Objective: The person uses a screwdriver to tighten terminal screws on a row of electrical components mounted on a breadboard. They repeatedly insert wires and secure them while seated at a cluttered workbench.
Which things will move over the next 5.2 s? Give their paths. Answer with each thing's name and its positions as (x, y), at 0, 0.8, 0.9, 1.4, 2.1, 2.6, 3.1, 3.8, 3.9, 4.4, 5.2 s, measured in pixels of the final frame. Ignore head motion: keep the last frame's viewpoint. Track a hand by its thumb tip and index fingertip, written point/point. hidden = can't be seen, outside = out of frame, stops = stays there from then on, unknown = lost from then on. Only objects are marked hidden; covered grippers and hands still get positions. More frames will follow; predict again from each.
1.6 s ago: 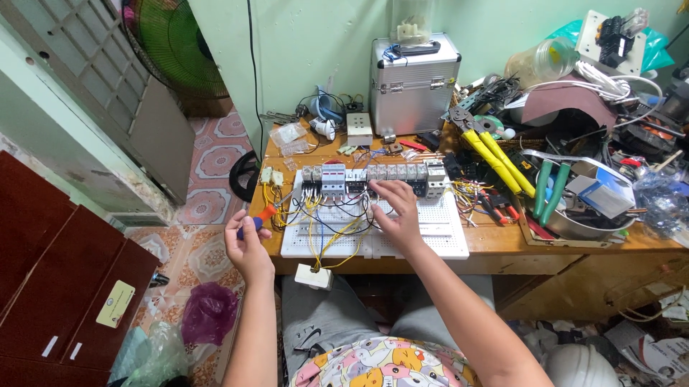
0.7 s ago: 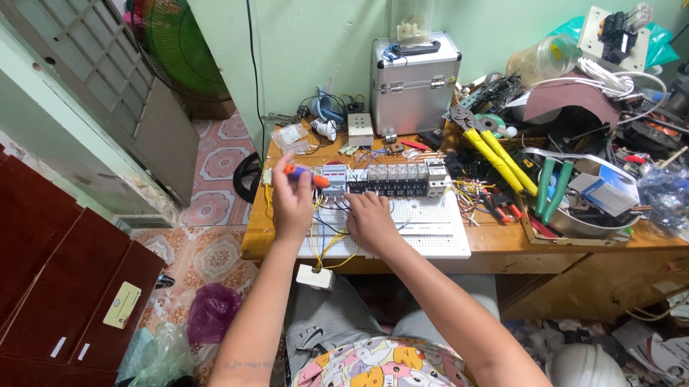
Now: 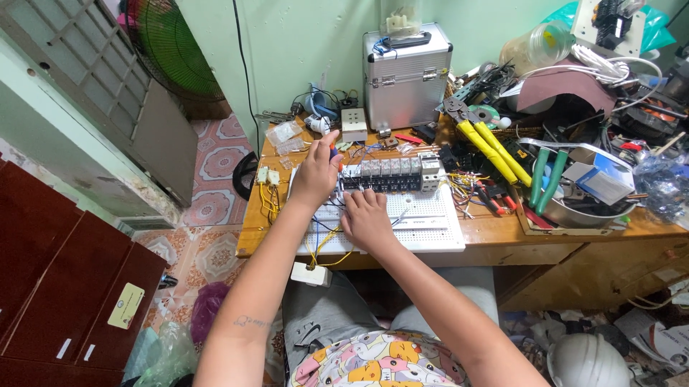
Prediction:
blue and orange screwdriver: (335, 157) (340, 149) (336, 148) (335, 146) (337, 157) hidden hidden hidden hidden (303, 152) (318, 160)
left hand: (339, 154)/(337, 131) (346, 149)/(343, 130) (344, 145)/(339, 133) (342, 148)/(345, 132) (351, 148)/(330, 143) (364, 139)/(354, 138) (364, 145)/(357, 117) (352, 152)/(353, 135) (345, 154)/(342, 137) (312, 148)/(294, 132) (329, 158)/(323, 142)
right hand: (344, 214)/(345, 195) (345, 215)/(344, 195) (345, 215)/(345, 196) (345, 215)/(344, 195) (345, 215)/(345, 195) (346, 215)/(345, 197) (345, 214)/(344, 198) (347, 213)/(347, 208) (348, 212)/(348, 207) (351, 211)/(353, 207) (347, 212)/(344, 207)

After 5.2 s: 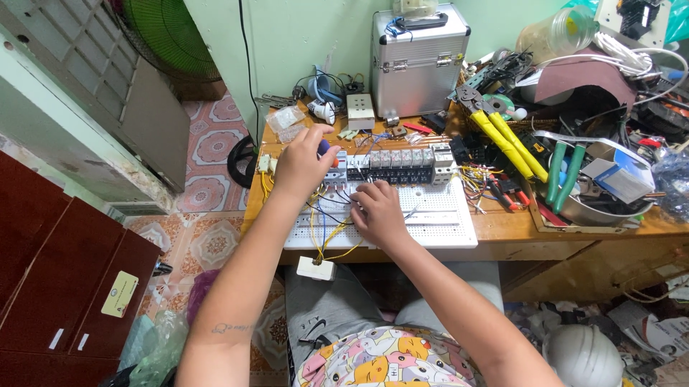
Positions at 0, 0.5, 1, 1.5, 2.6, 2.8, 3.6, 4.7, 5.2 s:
left hand: (337, 148)/(331, 131) (354, 146)/(350, 127) (361, 142)/(347, 125) (359, 142)/(338, 135) (355, 140)/(341, 132) (349, 145)/(352, 116) (332, 134)/(326, 123) (334, 146)/(339, 118) (342, 138)/(325, 127)

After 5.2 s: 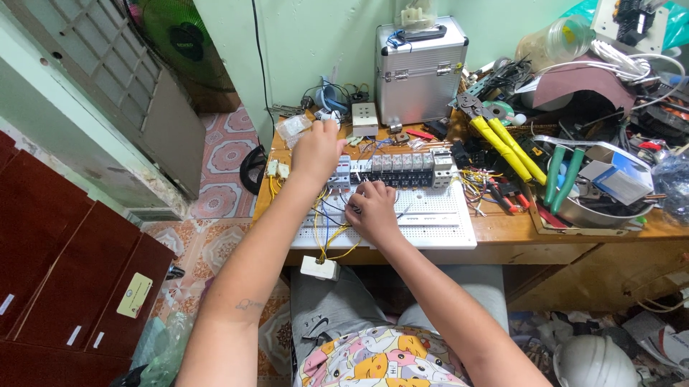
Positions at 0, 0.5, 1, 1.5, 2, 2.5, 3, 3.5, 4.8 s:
blue and orange screwdriver: hidden (333, 161) (329, 156) (324, 151) (320, 146) (318, 156) (326, 161) hidden hidden
left hand: (346, 143)/(330, 132) (342, 145)/(328, 138) (352, 148)/(359, 134) (348, 139)/(327, 140) (327, 136)/(322, 113) (324, 147)/(329, 131) (333, 145)/(325, 143) (338, 146)/(337, 137) (335, 147)/(332, 135)
right hand: (349, 209)/(353, 207) (349, 207)/(353, 207) (349, 209)/(355, 209) (356, 207)/(361, 210) (352, 206)/(347, 197) (351, 206)/(330, 195) (349, 206)/(330, 199) (348, 207)/(329, 198) (349, 205)/(332, 203)

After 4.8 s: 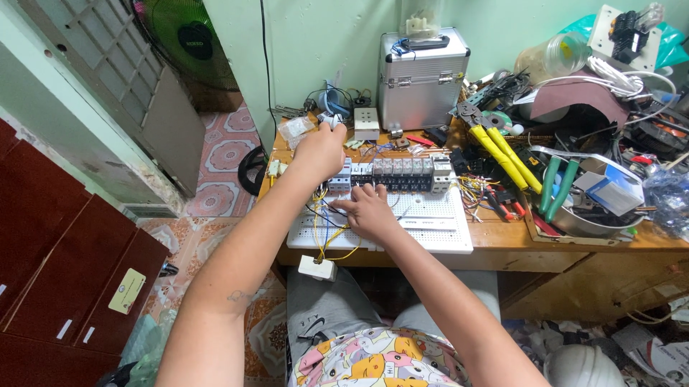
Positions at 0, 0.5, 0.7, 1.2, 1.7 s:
blue and orange screwdriver: hidden (315, 148) (291, 156) (270, 222) (396, 166)
left hand: (339, 150)/(337, 138) (329, 143)/(315, 141) (288, 140)/(282, 146) (261, 219)/(257, 214) (400, 166)/(392, 149)
right hand: (350, 207)/(333, 205) (350, 211)/(334, 207) (353, 211)/(337, 200) (442, 191)/(443, 175) (434, 212)/(431, 182)

